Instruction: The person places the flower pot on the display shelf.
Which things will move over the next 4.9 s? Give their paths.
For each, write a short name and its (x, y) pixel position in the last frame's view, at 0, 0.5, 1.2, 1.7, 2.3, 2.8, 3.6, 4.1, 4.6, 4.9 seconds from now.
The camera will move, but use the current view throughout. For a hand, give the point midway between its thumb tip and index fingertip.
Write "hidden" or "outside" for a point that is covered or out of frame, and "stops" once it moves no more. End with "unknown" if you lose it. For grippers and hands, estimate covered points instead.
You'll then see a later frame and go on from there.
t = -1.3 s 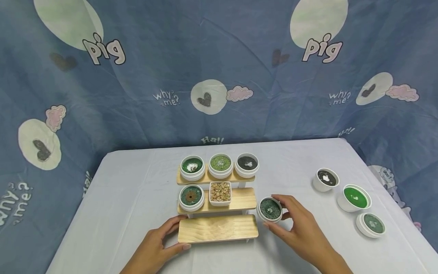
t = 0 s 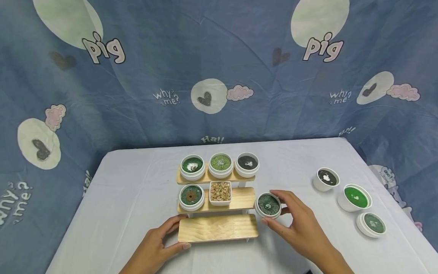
round white pot with dark green filling: (268, 205) (264, 203) (253, 196) (249, 193) stops
right hand: (259, 205) (255, 202) (246, 196) (242, 195) (242, 194) (243, 196) (262, 201) (280, 206) (291, 209) (296, 208)

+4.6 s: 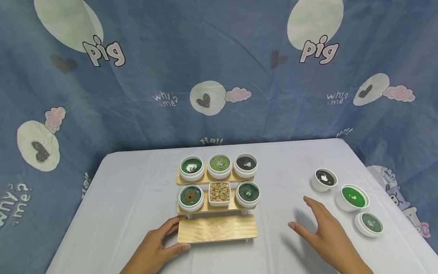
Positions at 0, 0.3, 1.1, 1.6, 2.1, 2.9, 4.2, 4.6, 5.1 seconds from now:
right hand: (289, 208) (295, 208) (303, 211) (307, 212) (312, 214) (319, 216) (343, 214) (349, 215) (353, 216)

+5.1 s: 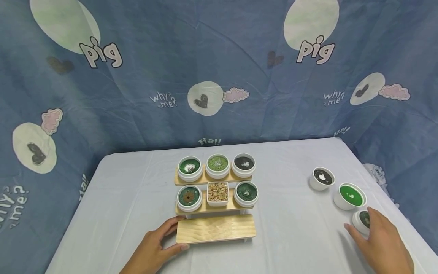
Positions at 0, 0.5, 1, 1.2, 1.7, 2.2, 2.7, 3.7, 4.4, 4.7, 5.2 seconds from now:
round white pot with gray-green filling: (365, 222) (365, 222) (365, 222) (365, 222) (366, 220) (365, 219) (365, 219) (360, 219) (345, 218) (338, 219) (330, 221)
right hand: (350, 215) (348, 215) (351, 215) (354, 215) (360, 217) (358, 217) (358, 217) (352, 218) (334, 216) (327, 220) (318, 221)

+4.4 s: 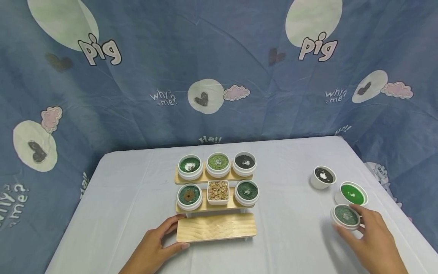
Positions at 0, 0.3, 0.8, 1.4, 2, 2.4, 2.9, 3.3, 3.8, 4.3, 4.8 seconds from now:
round white pot with gray-green filling: (346, 217) (338, 219) (331, 221) (305, 226) (292, 230) (278, 232) (264, 233) (247, 233) (229, 232) (210, 234) (196, 230)
right hand: (335, 215) (328, 219) (319, 220) (294, 228) (282, 231) (267, 232) (254, 232) (239, 232) (220, 232) (202, 233) (188, 230)

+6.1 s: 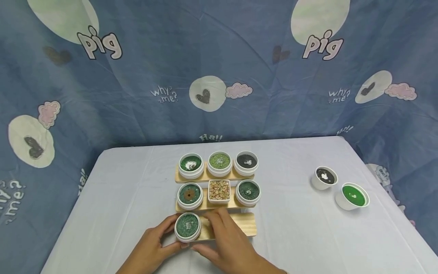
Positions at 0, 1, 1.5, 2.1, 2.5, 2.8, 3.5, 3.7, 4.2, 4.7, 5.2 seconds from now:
right hand: (191, 231) (237, 225) (269, 211) (299, 203) (326, 195) (336, 192) (342, 192) (343, 192) (348, 192) stops

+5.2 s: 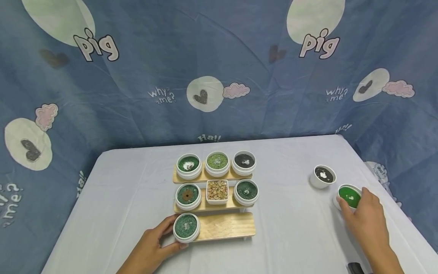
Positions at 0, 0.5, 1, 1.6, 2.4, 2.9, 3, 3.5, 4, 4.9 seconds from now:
white pot with bright green filling: (350, 198) (344, 199) (333, 202) (316, 209) (290, 224) (281, 229) (278, 230) (266, 230) (257, 228) (246, 229)
right hand: (345, 194) (339, 194) (328, 197) (308, 204) (282, 220) (271, 226) (268, 226) (256, 227) (248, 225) (237, 226)

